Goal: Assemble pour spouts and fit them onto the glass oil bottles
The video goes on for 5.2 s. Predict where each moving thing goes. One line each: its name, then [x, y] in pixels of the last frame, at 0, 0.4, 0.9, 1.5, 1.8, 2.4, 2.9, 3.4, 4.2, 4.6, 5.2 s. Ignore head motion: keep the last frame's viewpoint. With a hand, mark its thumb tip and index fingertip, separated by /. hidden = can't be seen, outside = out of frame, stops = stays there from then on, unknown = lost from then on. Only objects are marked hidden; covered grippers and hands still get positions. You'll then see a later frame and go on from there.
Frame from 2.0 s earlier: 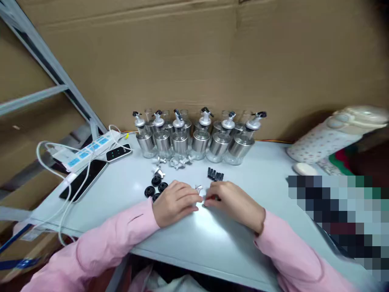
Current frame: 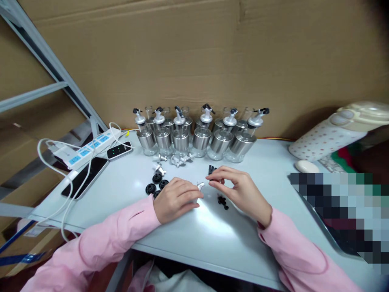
silver pour spout body: [199, 187] [200, 187] [201, 188] [201, 187] [203, 189] [202, 191] [218, 182] [215, 175] [220, 171] [211, 179] [210, 183]
black ribbed stopper: [157, 178] [157, 178] [157, 178] [157, 178] [157, 178] [157, 178] [157, 178] [154, 177] [206, 184] [205, 189] [204, 191]
left hand: [200, 205]/[203, 196] [199, 206]/[203, 198] [199, 207]/[203, 198] [197, 204]/[203, 198] [198, 207]/[203, 198] [195, 200]/[201, 190] [166, 172]/[174, 170] [157, 179]/[158, 176] [202, 189]/[198, 189] [198, 193]/[198, 192] [199, 200]/[210, 177]
right hand: [211, 180]/[207, 180] [206, 189]/[207, 187] [206, 189]/[205, 187] [210, 184]/[199, 181] [211, 186]/[202, 186] [212, 188]/[210, 187] [223, 167]/[213, 176] [222, 167]/[218, 172] [229, 164]/[221, 160] [219, 172]/[210, 169] [216, 177]/[209, 174]

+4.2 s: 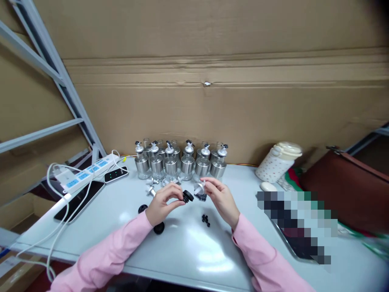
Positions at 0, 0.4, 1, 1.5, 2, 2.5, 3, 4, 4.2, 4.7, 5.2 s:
silver pour spout body: [199, 188] [193, 195] [192, 197] [186, 194] [188, 198] [187, 196] [187, 198] [187, 201] [187, 200] [184, 201] [185, 198]
black ribbed stopper: [188, 196] [188, 202] [187, 203] [184, 200] [186, 204] stops
left hand: [185, 201]/[182, 202] [183, 206]/[183, 205] [184, 212]/[192, 193] [181, 206]/[186, 192] [184, 211]/[190, 196] [185, 210]/[189, 196] [185, 211]/[189, 197] [186, 212]/[189, 202] [185, 214]/[189, 201] [182, 213]/[187, 203] [183, 211]/[187, 198]
right hand: [204, 182]/[200, 180] [197, 188]/[192, 187] [195, 192]/[192, 191] [185, 209]/[182, 190] [190, 215]/[187, 198] [190, 213]/[187, 198] [191, 213]/[188, 200] [192, 210]/[188, 205] [192, 210]/[189, 206] [189, 210]/[186, 203] [191, 208]/[188, 202]

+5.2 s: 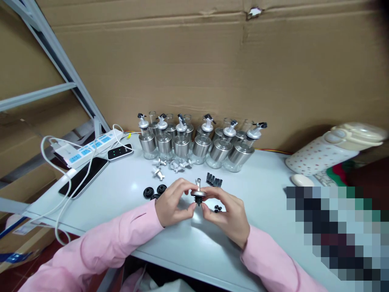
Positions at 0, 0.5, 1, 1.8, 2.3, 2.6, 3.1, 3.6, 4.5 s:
silver pour spout body: [198, 190] [194, 186] [192, 184] [196, 198] [197, 196] [196, 195] [196, 199] stops
black ribbed stopper: [198, 199] [192, 200] [188, 194] [186, 202] stops
black spout lever: [220, 183] [220, 183] [220, 184] [206, 201] [201, 200] [201, 197] [207, 198] stops
left hand: [194, 204]/[200, 190] [190, 200]/[203, 194] [193, 199]/[197, 194] [195, 204]/[201, 199] [198, 202]/[198, 202] [197, 200]/[196, 200] [201, 208]/[202, 199] [202, 214]/[203, 201] [199, 211]/[204, 217]
right hand: [205, 202]/[202, 195] [223, 180]/[216, 175] [223, 186]/[221, 189] [213, 195]/[210, 200] [208, 197]/[204, 200] [202, 199]/[205, 194] [210, 191]/[207, 190] [205, 204]/[205, 195] [205, 204]/[205, 197]

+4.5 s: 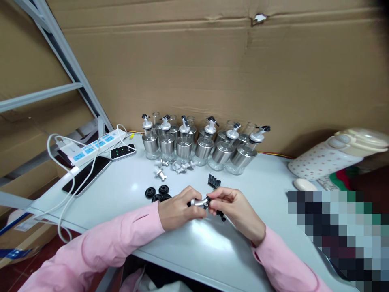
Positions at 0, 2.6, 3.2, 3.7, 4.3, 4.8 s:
silver pour spout body: [199, 203] [212, 203] [212, 203] [212, 203] [211, 203] [207, 210]
black ribbed stopper: [189, 204] [205, 203] [205, 203] [205, 203] [205, 202] hidden
black spout lever: [207, 202] [222, 202] [222, 202] [222, 202] [221, 202] [214, 218]
left hand: [201, 212]/[206, 218] [200, 212]/[206, 206] [199, 212]/[205, 206] [200, 213]/[206, 207] [199, 212]/[205, 207] [200, 218]/[209, 211]
right hand: [207, 205]/[207, 198] outside/[230, 281] [234, 209]/[230, 209] [229, 206]/[223, 199] [225, 200]/[221, 203] [225, 218]/[222, 216]

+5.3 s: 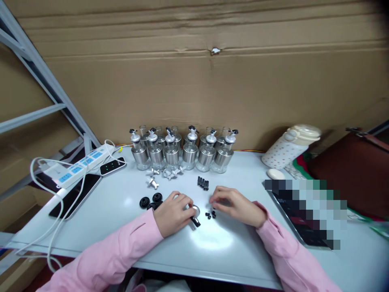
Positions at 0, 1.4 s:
right hand: [213, 206]/[210, 208] [220, 215]/[211, 209]

